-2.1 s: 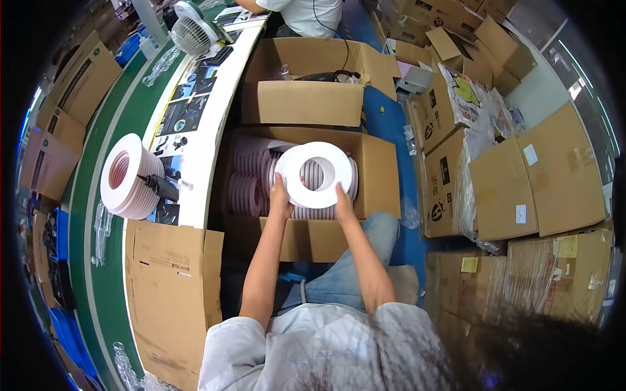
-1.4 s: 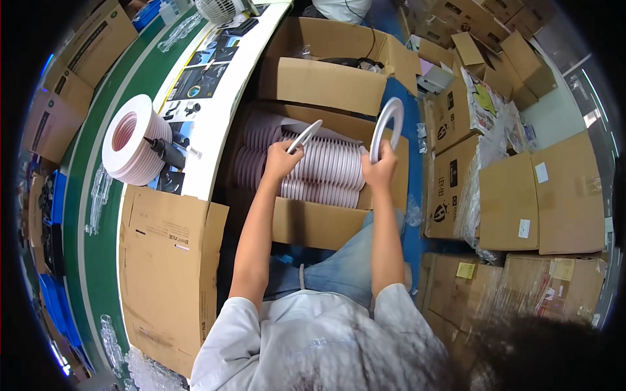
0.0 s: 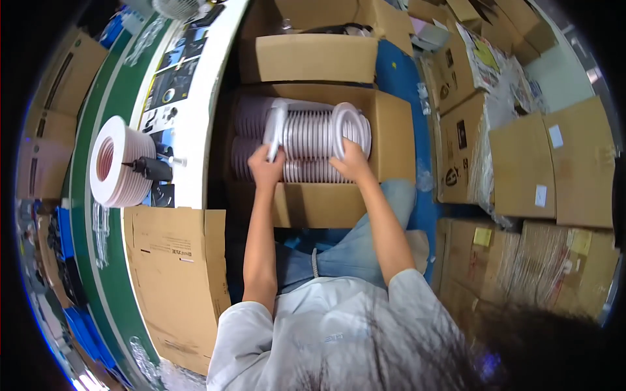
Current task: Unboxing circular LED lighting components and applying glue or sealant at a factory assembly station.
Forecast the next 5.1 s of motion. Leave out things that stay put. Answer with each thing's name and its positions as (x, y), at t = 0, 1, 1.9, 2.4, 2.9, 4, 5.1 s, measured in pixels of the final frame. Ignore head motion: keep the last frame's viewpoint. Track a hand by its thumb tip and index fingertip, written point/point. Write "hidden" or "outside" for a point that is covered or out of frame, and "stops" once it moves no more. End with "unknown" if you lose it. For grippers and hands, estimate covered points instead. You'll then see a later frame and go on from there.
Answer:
white plastic ring: (277, 130) (280, 126) (318, 148) (329, 134) (312, 84) (106, 153) hidden
white plastic ring: (347, 133) (312, 139) (321, 148) (331, 133) (312, 83) (106, 149) (101, 160)
left hand: (280, 148)/(276, 146) (281, 154)/(280, 145) (287, 149)/(306, 147) (306, 142)/(320, 137) (290, 104)/(261, 82) (116, 184)/(103, 139) (292, 152)/(286, 147)
right hand: (329, 158)/(332, 152) (317, 157)/(318, 158) (340, 154)/(354, 134) (341, 142)/(354, 136) (310, 103)/(312, 98) (328, 147)/(325, 146) (326, 160)/(337, 150)

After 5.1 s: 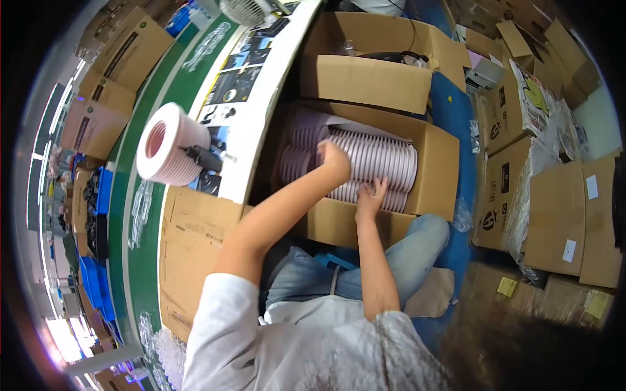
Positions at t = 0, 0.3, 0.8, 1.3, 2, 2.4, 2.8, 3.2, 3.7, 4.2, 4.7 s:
white plastic ring: hidden hidden hidden (344, 169) (346, 167) (346, 169) (353, 176) (361, 154) (349, 162) (340, 163) (354, 162)
white plastic ring: hidden hidden hidden (346, 173) (383, 172) (383, 168) (383, 161) (431, 121) (414, 138) (370, 152) (370, 170)
left hand: (335, 172)/(331, 166) (306, 191)/(307, 184) (300, 187)/(306, 176) (351, 190)/(345, 181) (329, 167)/(343, 167) (326, 166)/(340, 168) (342, 169)/(354, 174) (358, 169)/(357, 166) (345, 174)/(342, 171) (337, 174)/(335, 174) (347, 180)/(345, 173)
right hand: (367, 185)/(379, 177) (391, 193)/(394, 181) (342, 209)/(339, 202) (374, 182)/(371, 182) (399, 172)/(386, 172) (408, 166)/(391, 166) (385, 164)/(384, 165) (415, 145)/(422, 142) (391, 159)/(393, 154) (364, 181)/(367, 173) (368, 180)/(369, 184)

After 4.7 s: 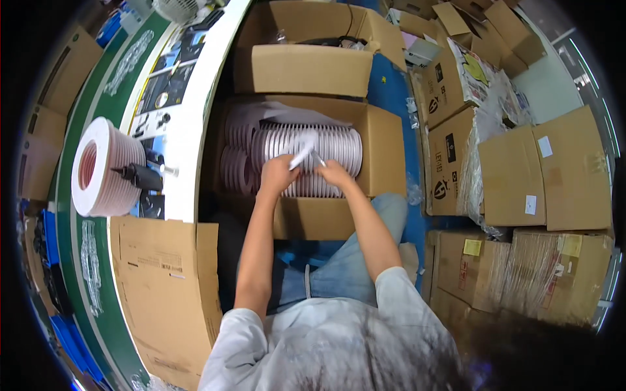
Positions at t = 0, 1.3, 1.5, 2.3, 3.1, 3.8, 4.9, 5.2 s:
white plastic ring: (303, 152) (263, 142) (299, 141) (247, 66) (97, 150) hidden hidden hidden
white plastic ring: (319, 159) (333, 137) (319, 139) (229, 76) (63, 193) (81, 169) (75, 171) (74, 171)
left hand: (298, 172)/(295, 165) (249, 147)/(260, 146) (275, 143)/(292, 141) (215, 58)/(192, 49) (92, 169)/(91, 170) (91, 166)/(87, 163) unknown
right hand: (318, 169)/(319, 173) (361, 147)/(344, 132) (342, 150)/(330, 141) (300, 104)/(304, 86) (330, 147)/(328, 141) (323, 162)/(321, 163) (340, 165)/(337, 162) (342, 164)/(339, 162)

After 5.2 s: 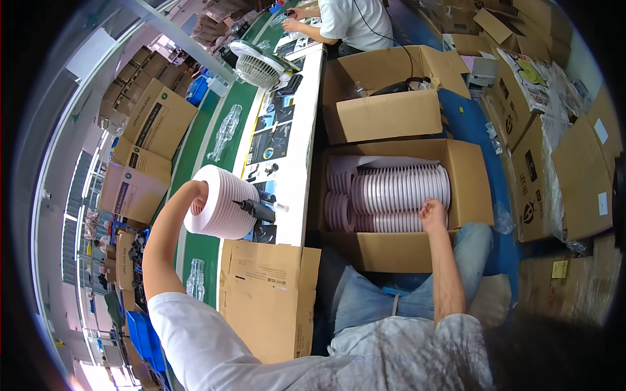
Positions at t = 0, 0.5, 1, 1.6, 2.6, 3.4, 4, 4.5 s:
white plastic ring: hidden hidden hidden hidden (370, 205) (408, 198) (392, 190) (394, 190)
white plastic ring: hidden hidden hidden hidden (372, 207) (427, 203) (431, 193) (429, 200)
left hand: (215, 195)/(221, 191) (216, 194)/(224, 191) (183, 200)/(192, 197) (383, 199)/(381, 199) (374, 219)/(374, 209) (399, 204)/(405, 202) (393, 202)/(395, 194) (397, 195)/(395, 192)
right hand: (429, 200)/(427, 198) (429, 200)/(427, 199) (422, 201)/(420, 200) (437, 204)/(430, 206) (410, 209)/(406, 212) (434, 196)/(429, 196) (449, 194)/(442, 189) (443, 191)/(435, 194)

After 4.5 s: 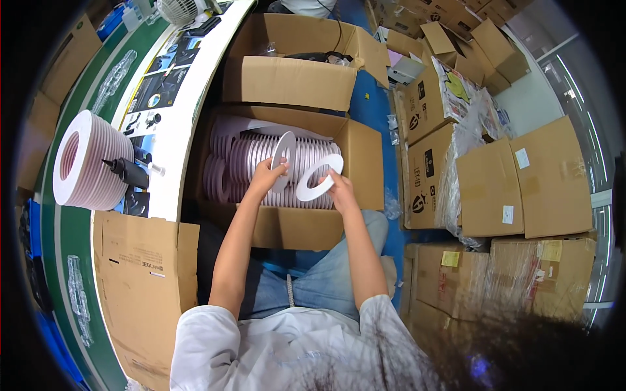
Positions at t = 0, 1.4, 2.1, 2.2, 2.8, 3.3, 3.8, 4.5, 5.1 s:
white plastic ring: (284, 161) (262, 147) (265, 154) (269, 151) (275, 156) (272, 161) (269, 167) (261, 163) (276, 154)
white plastic ring: (320, 177) (336, 151) (332, 148) (357, 132) (302, 143) (290, 162) (325, 140) (317, 146) (298, 184)
left hand: (286, 167)/(284, 163) (270, 166)/(269, 157) (264, 166)/(261, 163) (266, 165)/(262, 162) (268, 171)/(267, 163) (272, 171)/(268, 162) (269, 174)/(263, 171) (259, 170)/(254, 168) (269, 178)/(266, 170)
right hand: (338, 170)/(327, 171) (336, 163)/(338, 149) (331, 158)/(331, 164) (343, 148)/(343, 153) (298, 168)/(301, 165) (306, 173)/(309, 169) (302, 169)/(305, 165) (304, 171)/(307, 170) (293, 183)/(295, 187)

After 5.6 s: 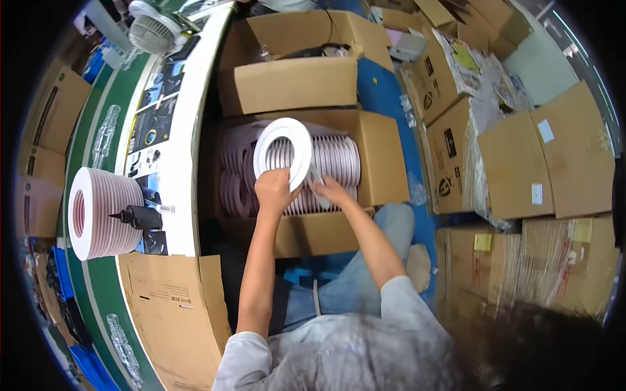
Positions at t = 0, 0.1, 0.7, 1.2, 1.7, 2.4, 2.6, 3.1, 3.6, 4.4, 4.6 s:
white plastic ring: (283, 155) (298, 160) (290, 166) (303, 167) (256, 104) (89, 184) hidden hidden hidden hidden hidden
white plastic ring: (318, 186) (324, 177) (306, 165) (305, 165) (255, 104) (79, 193) (72, 206) stops
left hand: (301, 176)/(290, 174) (299, 172)/(290, 171) (257, 164)/(276, 157) (287, 166)/(299, 165) (212, 109)/(196, 100) (83, 199)/(83, 200) (68, 198)/(61, 200) (274, 153)/(272, 151) (242, 198)/(238, 194) (314, 184)/(310, 183) (309, 183)/(311, 183)
right hand: (315, 184)/(316, 188) (320, 175)/(319, 180) (326, 169)/(334, 153) (322, 166)/(330, 158) (277, 116)/(304, 99) (284, 163)/(280, 157) (294, 162)/(289, 159) (309, 175)/(312, 168) (354, 171)/(347, 169) (324, 169)/(316, 173) (327, 170)/(321, 173)

